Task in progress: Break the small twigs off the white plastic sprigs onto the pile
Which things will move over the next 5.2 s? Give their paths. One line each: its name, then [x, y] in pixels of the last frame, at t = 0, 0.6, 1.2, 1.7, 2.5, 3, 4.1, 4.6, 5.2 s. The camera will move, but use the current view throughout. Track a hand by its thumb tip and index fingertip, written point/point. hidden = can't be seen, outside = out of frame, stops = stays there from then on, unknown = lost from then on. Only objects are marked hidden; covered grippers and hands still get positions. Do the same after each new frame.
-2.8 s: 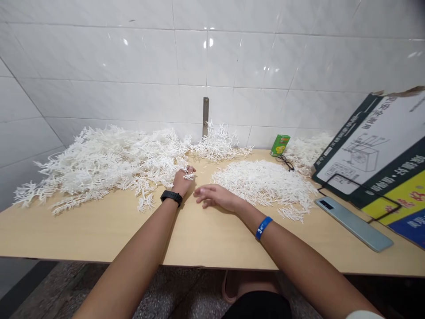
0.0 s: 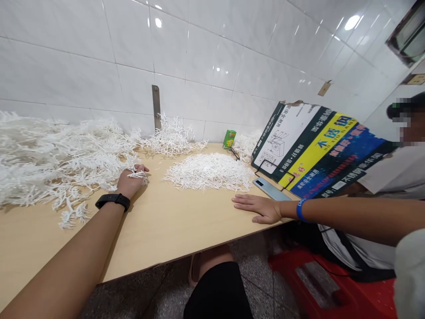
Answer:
white plastic sprig: [136, 172] [137, 173] [130, 172] [134, 173] [148, 172] [148, 174] [147, 173] [153, 174] [147, 172]
left hand: [143, 166]/[148, 172] [143, 167]/[147, 173] [132, 164]/[140, 168] [136, 165]/[144, 169] [155, 185]/[159, 185] [156, 185]/[158, 186] [153, 185]/[158, 181] [158, 184]/[163, 182] [155, 182]/[159, 179]
right hand: [253, 223]/[235, 206] [241, 216]/[225, 203] [161, 216]/[142, 214] [163, 200]/[162, 206] [158, 186]/[162, 193] [161, 184]/[161, 187] [169, 181]/[165, 184] [162, 184]/[159, 186] [167, 184]/[164, 189]

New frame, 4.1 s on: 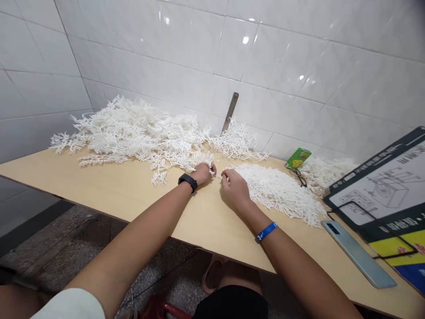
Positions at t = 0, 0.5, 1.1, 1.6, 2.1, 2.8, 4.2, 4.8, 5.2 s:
white plastic sprig: [209, 165] [214, 167] [208, 163] [213, 165] [213, 165] [212, 164] [205, 161] [216, 173] [202, 161]
left hand: [209, 176]/[214, 175] [214, 177]/[218, 177] [211, 175]/[215, 173] [215, 180]/[216, 178] [214, 176]/[213, 175] [215, 176]/[214, 177] [208, 172]/[211, 172] [217, 174]/[221, 172] [206, 163]/[209, 162]
right hand: [226, 179]/[222, 180] [219, 179]/[216, 180] [224, 181]/[221, 184] [216, 177]/[214, 178] [221, 181]/[221, 186] [216, 176]/[213, 177] [221, 181]/[220, 188] [224, 173]/[226, 182] [225, 173]/[226, 185]

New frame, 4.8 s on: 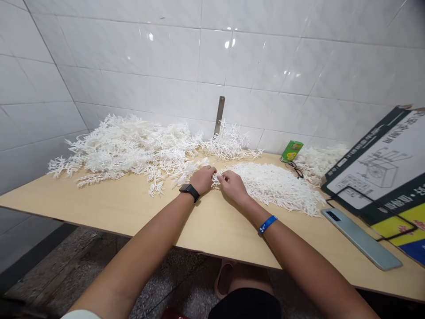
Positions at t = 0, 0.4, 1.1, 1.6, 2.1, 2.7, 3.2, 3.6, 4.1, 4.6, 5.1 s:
white plastic sprig: [211, 176] [197, 166] [210, 177] [209, 171] [210, 171] [213, 166] [211, 169] [212, 167] [214, 168] [212, 169] [210, 168]
left hand: [212, 178]/[216, 175] [201, 168]/[204, 167] [212, 178]/[221, 166] [228, 178]/[232, 172] unknown
right hand: [218, 176]/[222, 184] [219, 176]/[221, 187] [220, 177]/[223, 185] [230, 171]/[229, 178] [227, 169]/[225, 176] [219, 177]/[218, 182] [213, 183]/[213, 190] [211, 180]/[212, 178] [218, 175]/[218, 182] [216, 177]/[220, 186] [226, 175]/[221, 173]

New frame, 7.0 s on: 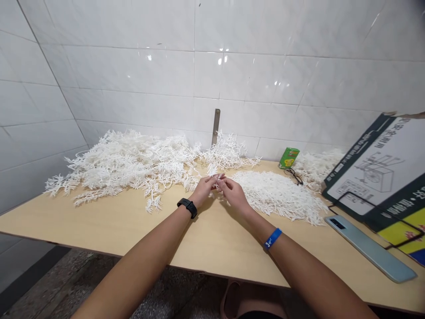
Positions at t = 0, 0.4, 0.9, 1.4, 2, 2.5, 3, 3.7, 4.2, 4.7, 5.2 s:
white plastic sprig: [214, 181] [208, 178] [212, 180] [211, 179] [204, 177] [193, 168] [189, 168] [191, 169] [209, 176] [213, 176] [212, 177]
left hand: [221, 175]/[225, 176] [211, 169]/[215, 172] [221, 175]/[224, 180] [217, 174]/[222, 176] [207, 170]/[211, 172] [199, 166]/[204, 161] [195, 168]/[199, 163] [197, 172]/[201, 169] [215, 185]/[219, 188] [220, 181]/[224, 182] [222, 177]/[219, 186]
right hand: [219, 180]/[217, 187] [219, 186]/[219, 196] [218, 184]/[220, 196] [227, 180]/[229, 185] [221, 185]/[219, 192] [211, 197]/[205, 189] [207, 195]/[202, 185] [213, 182]/[209, 173] [221, 185]/[223, 181] [224, 184]/[225, 191] [221, 185]/[223, 192]

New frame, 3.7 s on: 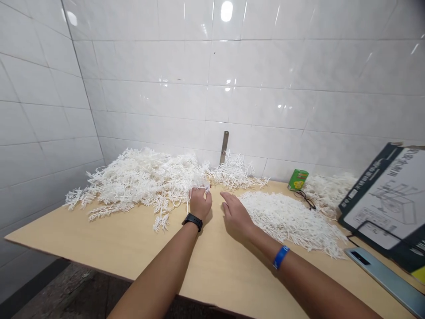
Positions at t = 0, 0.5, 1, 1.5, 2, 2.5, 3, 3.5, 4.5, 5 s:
white plastic sprig: [201, 187] [219, 195] [223, 196] [222, 197] [220, 196] [217, 197] [214, 194] [218, 196] [204, 194] [210, 196]
left hand: [207, 191]/[211, 188] [224, 205]/[228, 209] [230, 202]/[233, 202] [232, 198]/[229, 207] [232, 198]/[232, 194] [233, 196]/[236, 199] [227, 195]/[229, 192] [229, 197]/[232, 199] [219, 192]/[221, 198] [228, 197]/[230, 199]
right hand: [223, 202]/[219, 192] [231, 205]/[233, 201] [234, 205]/[235, 212] [232, 206]/[233, 214] [238, 202]/[239, 211] [244, 199]/[247, 211] [246, 202]/[239, 198] [234, 204]/[232, 214] [235, 208]/[234, 219] [233, 204]/[231, 209]

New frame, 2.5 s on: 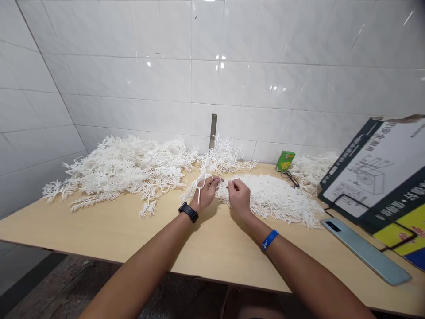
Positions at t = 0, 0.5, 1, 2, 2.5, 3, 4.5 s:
white plastic sprig: [203, 182] [201, 179] [204, 181] [191, 179] [197, 181] [195, 183] [190, 182]
left hand: [218, 180]/[222, 183] [213, 179]/[215, 176] [215, 181]/[219, 182] [206, 177]/[208, 183] [214, 181]/[218, 183] [212, 182]/[217, 182] [204, 177]/[209, 179]
right hand: [230, 182]/[233, 193] [232, 185]/[226, 181] [220, 187]/[219, 197] [220, 191]/[220, 201] [219, 187]/[218, 192] [215, 194]/[218, 204] [224, 188]/[221, 192]

